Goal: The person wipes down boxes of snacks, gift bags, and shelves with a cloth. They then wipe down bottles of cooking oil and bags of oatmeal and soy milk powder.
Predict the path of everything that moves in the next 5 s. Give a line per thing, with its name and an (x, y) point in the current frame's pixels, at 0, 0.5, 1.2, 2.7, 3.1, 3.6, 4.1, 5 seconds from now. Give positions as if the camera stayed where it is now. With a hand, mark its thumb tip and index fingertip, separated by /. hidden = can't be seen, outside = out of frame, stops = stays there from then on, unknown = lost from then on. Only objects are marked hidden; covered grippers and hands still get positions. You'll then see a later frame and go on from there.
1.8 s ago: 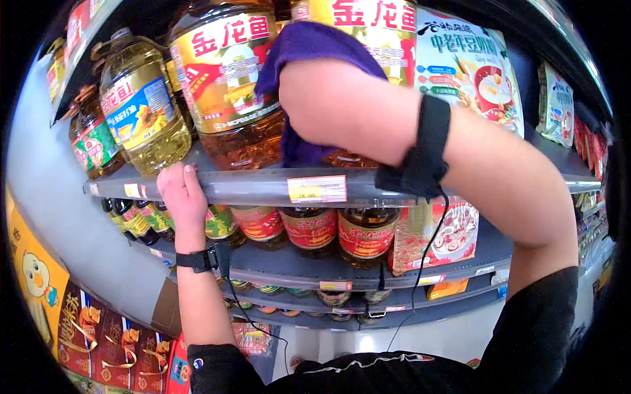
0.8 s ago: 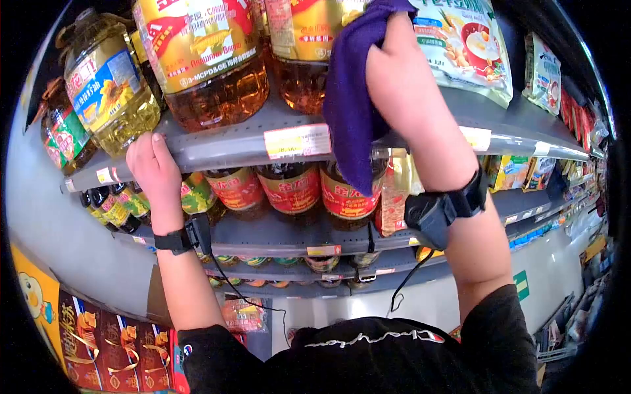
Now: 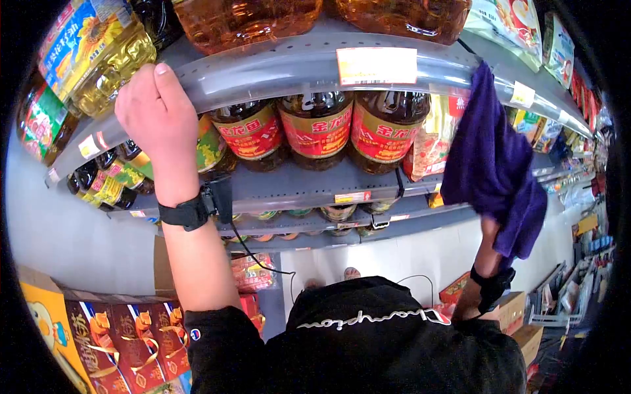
purple cloth: (495, 167) (381, 240) (230, 139) (218, 135) (255, 160) (309, 150) (294, 129) (306, 118)
left hand: (167, 59)/(168, 77) (220, 178)/(219, 167) (252, 186)/(240, 162) (252, 185)/(248, 173) (252, 187)/(248, 179) (253, 187)/(249, 175) stops
right hand: (490, 184)/(517, 166) (354, 229)/(368, 209) (239, 127)/(242, 86) (228, 124)/(206, 105) (261, 174)/(243, 165) (311, 162)/(298, 137) (302, 123)/(282, 98) (320, 102)/(332, 62)

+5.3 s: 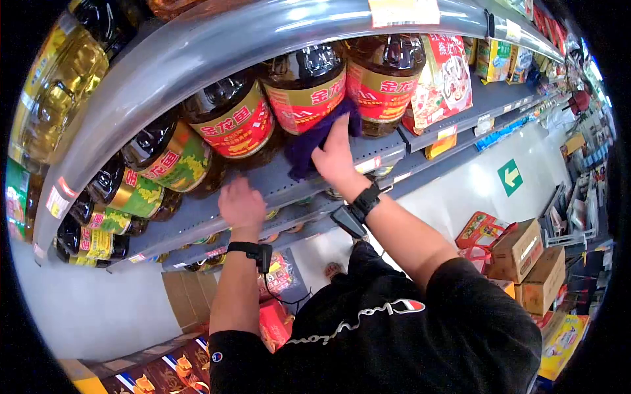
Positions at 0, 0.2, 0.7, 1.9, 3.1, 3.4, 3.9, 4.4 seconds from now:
purple cloth: (314, 141) (318, 147) (458, 139) (386, 120) (382, 102) (382, 126) (148, 188) (189, 194)
left hand: (254, 189)/(246, 177) (253, 189)/(246, 177) (248, 183)/(243, 175) (248, 182)/(244, 175) (250, 184)/(243, 176) (251, 183)/(241, 175) (192, 215)/(187, 207) (147, 226)/(144, 226)
right hand: (315, 139)/(341, 105) (327, 140)/(344, 110) (445, 123)/(444, 109) (376, 127)/(403, 103) (384, 102)/(417, 74) (380, 119)/(401, 98) (154, 173)/(131, 129) (185, 203)/(179, 197)

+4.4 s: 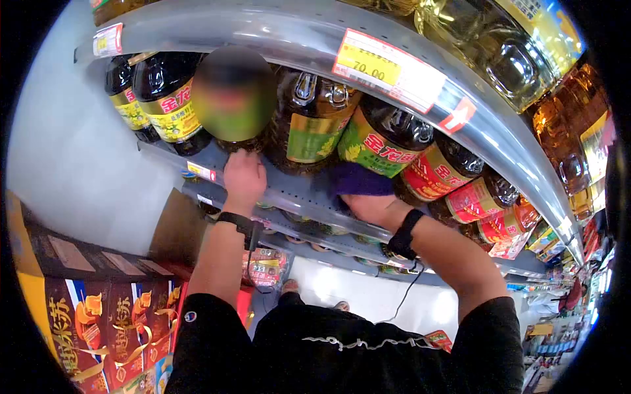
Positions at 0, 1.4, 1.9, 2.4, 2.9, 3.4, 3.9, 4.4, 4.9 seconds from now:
purple cloth: (357, 181) (302, 105) (290, 153) (276, 112) (286, 152) (213, 94) (214, 143) (201, 102) (225, 135)
left hand: (260, 157)/(256, 154) (261, 161)/(257, 156) (261, 163)/(255, 161) (262, 163)/(256, 156) (262, 164)/(257, 159) (262, 165)/(257, 159) (266, 163)/(263, 150) (264, 163)/(259, 159) (270, 165)/(262, 148)
right hand: (346, 184)/(341, 173) (304, 134)/(271, 111) (280, 161)/(271, 148) (290, 125)/(267, 95) (281, 161)/(266, 149) (219, 113)/(188, 96) (208, 143)/(197, 135) (214, 94)/(191, 83) (228, 158)/(226, 152)

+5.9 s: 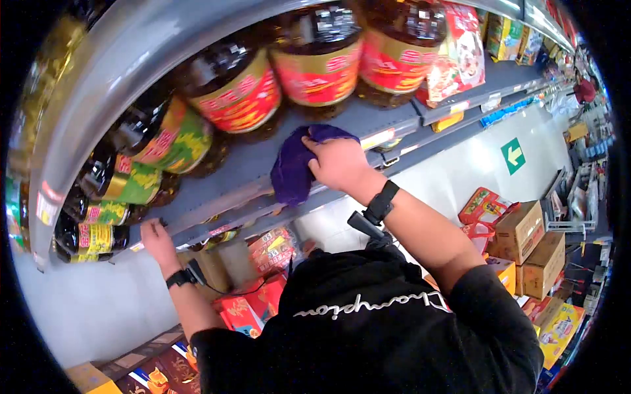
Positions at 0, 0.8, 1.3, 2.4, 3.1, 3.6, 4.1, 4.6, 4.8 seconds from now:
purple cloth: (298, 163) (425, 114) (489, 97) (514, 100) (520, 79) (476, 39) (425, 59) (468, 45) (458, 50)
left hand: (160, 218)/(162, 217) (408, 127)/(410, 120) (485, 116)/(474, 99) (525, 93)/(526, 83) (506, 101)/(501, 93) (428, 87)/(419, 93) (426, 93)/(420, 97) (429, 91)/(421, 95) (431, 90)/(422, 95)
right hand: (313, 158)/(306, 137) (434, 119)/(423, 103) (491, 71)/(480, 72) (501, 101)/(495, 98) (516, 83)/(511, 71) (468, 45)/(461, 37) (421, 82)/(413, 75) (461, 14)/(453, 3) (454, 14)/(449, 9)

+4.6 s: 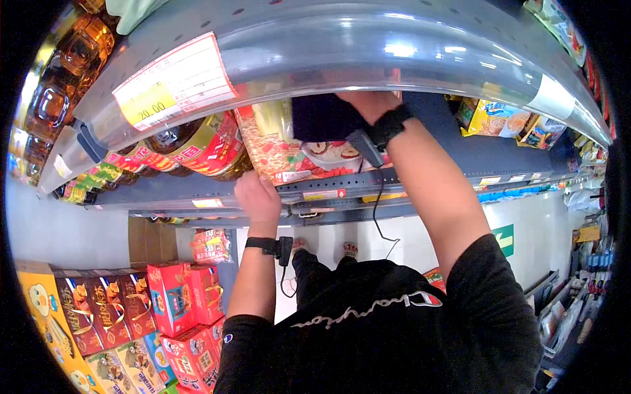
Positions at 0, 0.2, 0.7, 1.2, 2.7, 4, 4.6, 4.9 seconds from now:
purple cloth: (325, 116) (340, 119) (335, 109) (347, 112) (333, 104) (463, 154) (406, 116) (405, 89)
left hand: (266, 170)/(262, 172) (266, 171)/(262, 172) (267, 172)/(261, 173) (267, 172)/(262, 174) (269, 172)/(265, 170) (269, 172)/(257, 168) (380, 181)/(380, 178) (381, 180)/(382, 176)
right hand: (318, 65)/(319, 47) (344, 62)/(349, 53) (264, 106)/(271, 102) (339, 135)/(349, 135) (304, 117)/(315, 119) (463, 154)/(464, 143) (386, 102)/(384, 101) (390, 78)/(390, 76)

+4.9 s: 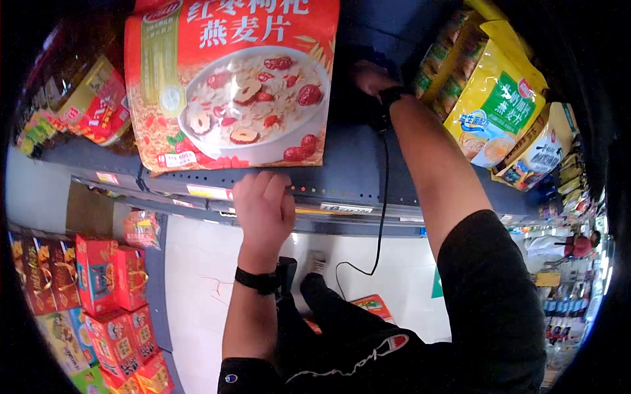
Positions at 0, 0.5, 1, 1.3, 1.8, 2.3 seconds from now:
purple cloth: (363, 87) (370, 94) (364, 149) (394, 183) (447, 211) hidden
left hand: (285, 187)/(287, 182) (289, 188)/(287, 184) (289, 184)/(287, 184) (290, 188)/(286, 188) (140, 258)/(140, 233) unknown
right hand: (346, 70)/(349, 69) (355, 80)/(361, 77) (344, 139)/(350, 130) (379, 212)/(380, 201) (507, 201)/(497, 168) unknown

